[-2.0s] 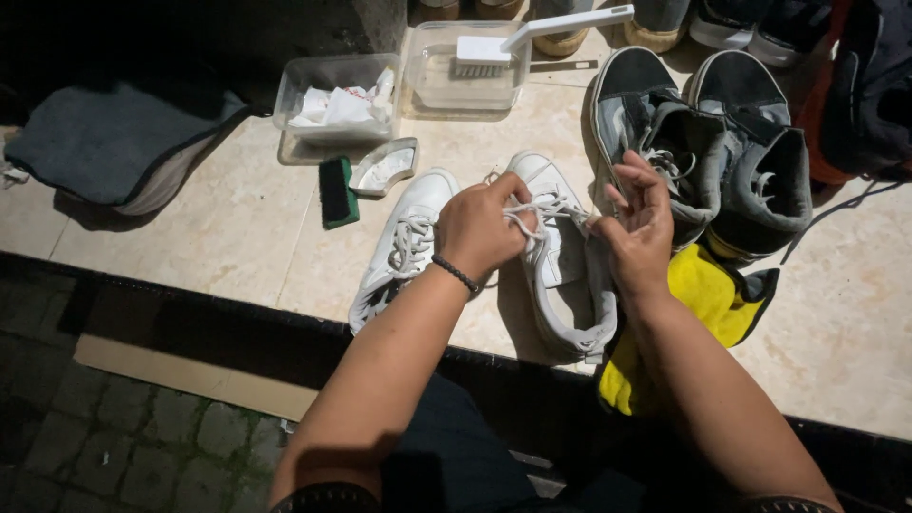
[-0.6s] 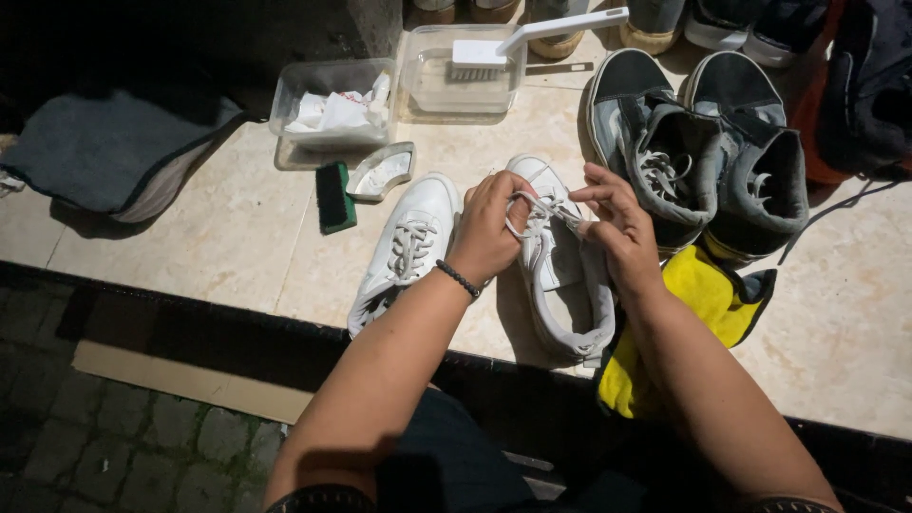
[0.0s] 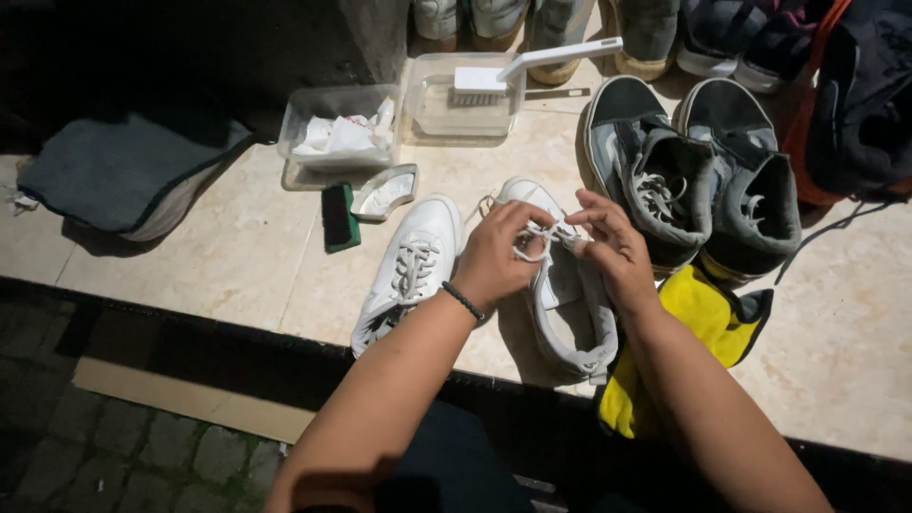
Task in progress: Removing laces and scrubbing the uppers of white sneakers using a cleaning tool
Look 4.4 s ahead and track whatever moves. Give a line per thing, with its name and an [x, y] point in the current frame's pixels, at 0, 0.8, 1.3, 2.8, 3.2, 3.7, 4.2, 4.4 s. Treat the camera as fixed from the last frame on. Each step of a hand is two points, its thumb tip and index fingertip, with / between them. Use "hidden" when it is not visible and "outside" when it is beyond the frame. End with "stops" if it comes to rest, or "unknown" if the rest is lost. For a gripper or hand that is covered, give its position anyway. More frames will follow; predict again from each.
white shoelace: [547, 235] [543, 233] [540, 221] [552, 226] [548, 225] [565, 221] [550, 224] [554, 222]
left hand: [540, 240]/[551, 224] [545, 243]/[538, 236] [553, 248]/[529, 207] [545, 253]/[537, 221] [535, 241]/[526, 235] stops
right hand: [578, 247]/[571, 219] [582, 237]/[588, 234] [584, 241]/[570, 210] [556, 235]/[562, 229] [543, 246]/[551, 225] [623, 217]/[618, 220] [547, 240]/[558, 221] [565, 229]/[570, 224]

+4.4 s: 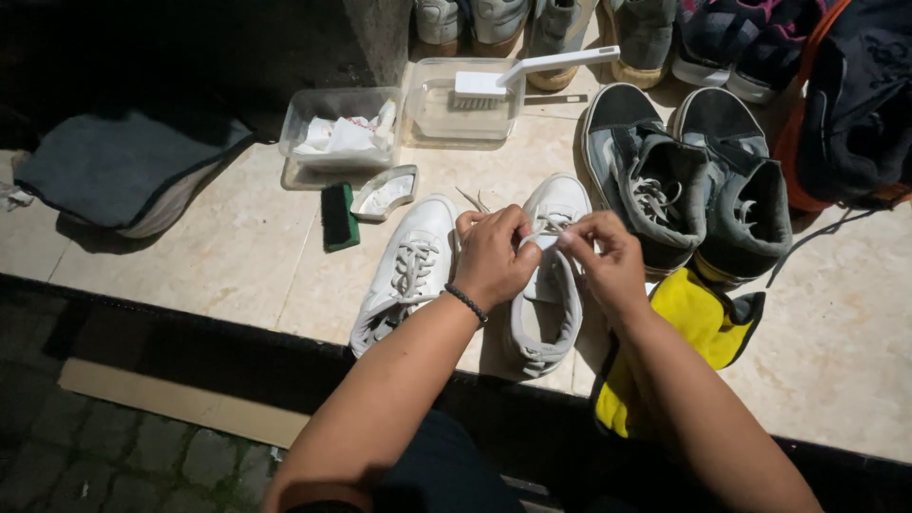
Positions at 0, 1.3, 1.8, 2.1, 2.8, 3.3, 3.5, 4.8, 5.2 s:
white shoelace: [550, 228] [540, 241] [543, 236] [543, 236] [530, 231] [545, 235] [556, 233] [560, 232] [566, 232]
left hand: [532, 246]/[524, 240] [513, 231]/[520, 229] [524, 247]/[533, 232] [522, 246]/[532, 233] [506, 214]/[505, 209] [524, 254]/[528, 233] [529, 257]/[534, 233] [547, 248]/[552, 231] [546, 249]/[556, 244]
right hand: [561, 235]/[566, 230] [583, 222]/[583, 224] [547, 253]/[555, 234] [547, 254]/[554, 237] [550, 247]/[555, 239] [562, 247]/[561, 240] [592, 225]/[596, 220] [584, 251]/[584, 234] [581, 253]/[590, 238]

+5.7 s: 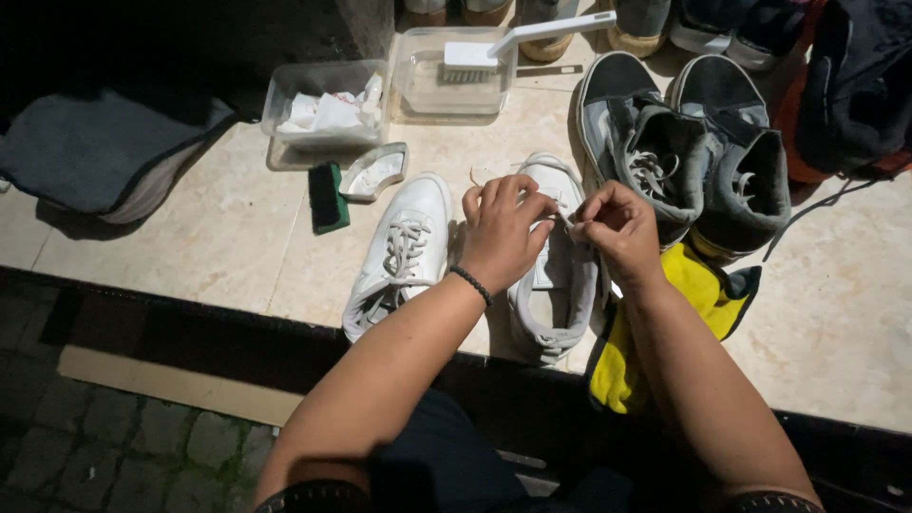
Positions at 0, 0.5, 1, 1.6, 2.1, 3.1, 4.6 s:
white shoelace: [557, 208] [538, 205] [555, 211] [522, 207] [557, 209] stops
left hand: [549, 224]/[548, 213] [510, 196]/[511, 193] [547, 223]/[541, 219] [493, 170]/[469, 157] [548, 214]/[540, 213] [551, 229]/[547, 213] [545, 231]/[538, 220]

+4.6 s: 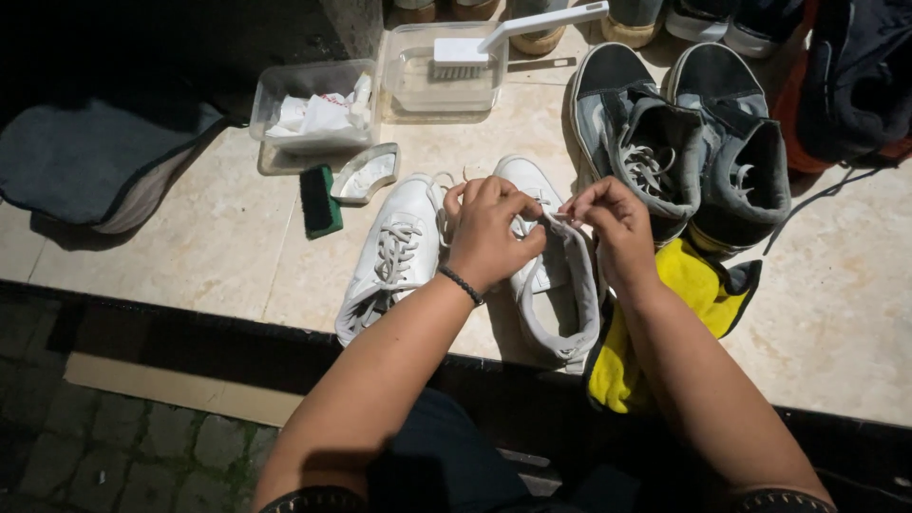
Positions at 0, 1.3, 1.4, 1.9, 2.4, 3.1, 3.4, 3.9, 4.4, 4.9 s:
white shoelace: [546, 209] [547, 208] [537, 205] [525, 212] [496, 223] [533, 214] [535, 212] [550, 208] [543, 216] [534, 218]
left hand: [540, 228]/[532, 217] [540, 220]/[535, 219] [525, 210]/[521, 212] [524, 228]/[508, 210] [473, 172]/[467, 179] [524, 208]/[501, 162] [553, 257]/[544, 196] [542, 250]/[546, 207] stops
right hand: [575, 209]/[582, 204] [548, 235]/[555, 191] [568, 222]/[568, 189] [580, 227]/[546, 188] [567, 232]/[539, 205] [564, 203]/[567, 197] [552, 217]/[554, 194] [559, 214]/[563, 192] [554, 213]/[570, 175] [544, 229]/[549, 211]

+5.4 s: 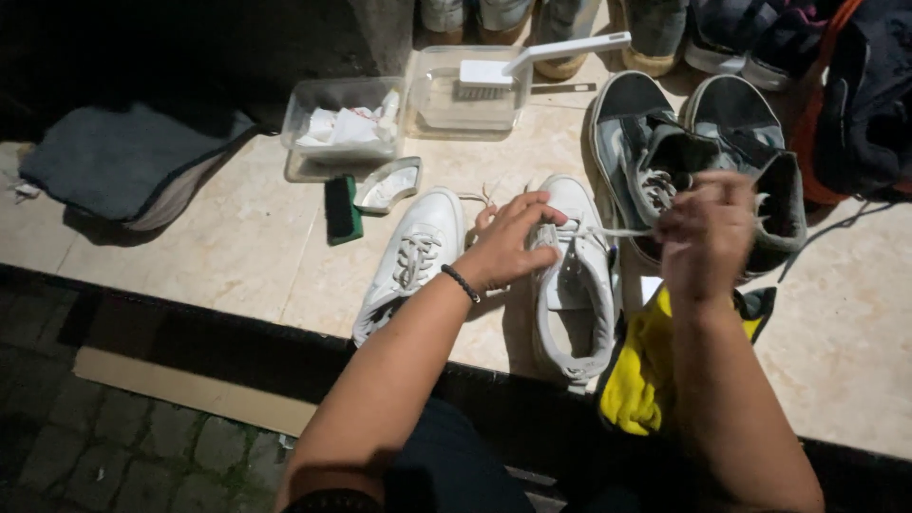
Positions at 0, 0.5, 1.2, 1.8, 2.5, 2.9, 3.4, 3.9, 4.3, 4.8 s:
white shoelace: [591, 231] [533, 221] [558, 231] [559, 231] [528, 221] [551, 230] [558, 232] [582, 208] [554, 226] [553, 224]
left hand: [554, 256]/[563, 226] [513, 208]/[521, 200] [546, 233]/[545, 223] [561, 264]/[542, 230] [476, 182]/[478, 177] [568, 262]/[548, 219] [571, 277]/[551, 222] [550, 261]/[549, 222] [540, 228]/[538, 224] [535, 221]/[535, 223]
right hand: [697, 191]/[703, 180] [565, 242]/[567, 226] [567, 233]/[582, 215] [580, 221]/[582, 217] [558, 246]/[565, 228] [578, 229]/[579, 222] [563, 238]/[578, 212] [623, 204]/[626, 199] [561, 254]/[570, 203] [573, 258]/[573, 213]

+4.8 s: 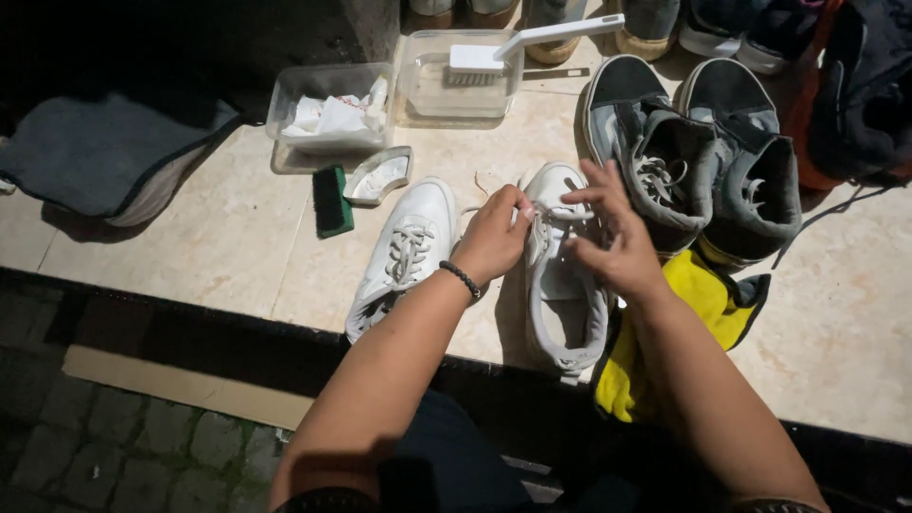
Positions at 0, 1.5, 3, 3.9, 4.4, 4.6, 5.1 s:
white shoelace: [546, 212] [528, 204] [504, 195] [514, 212] [502, 202] [521, 218] [503, 207]
left hand: [528, 209]/[527, 212] [526, 205]/[519, 217] [449, 167]/[465, 183] [501, 193]/[507, 208] [527, 211]/[506, 193] [527, 218]/[506, 231] [486, 184]/[495, 200]
right hand: [567, 247]/[566, 201] [581, 238]/[562, 195] stops

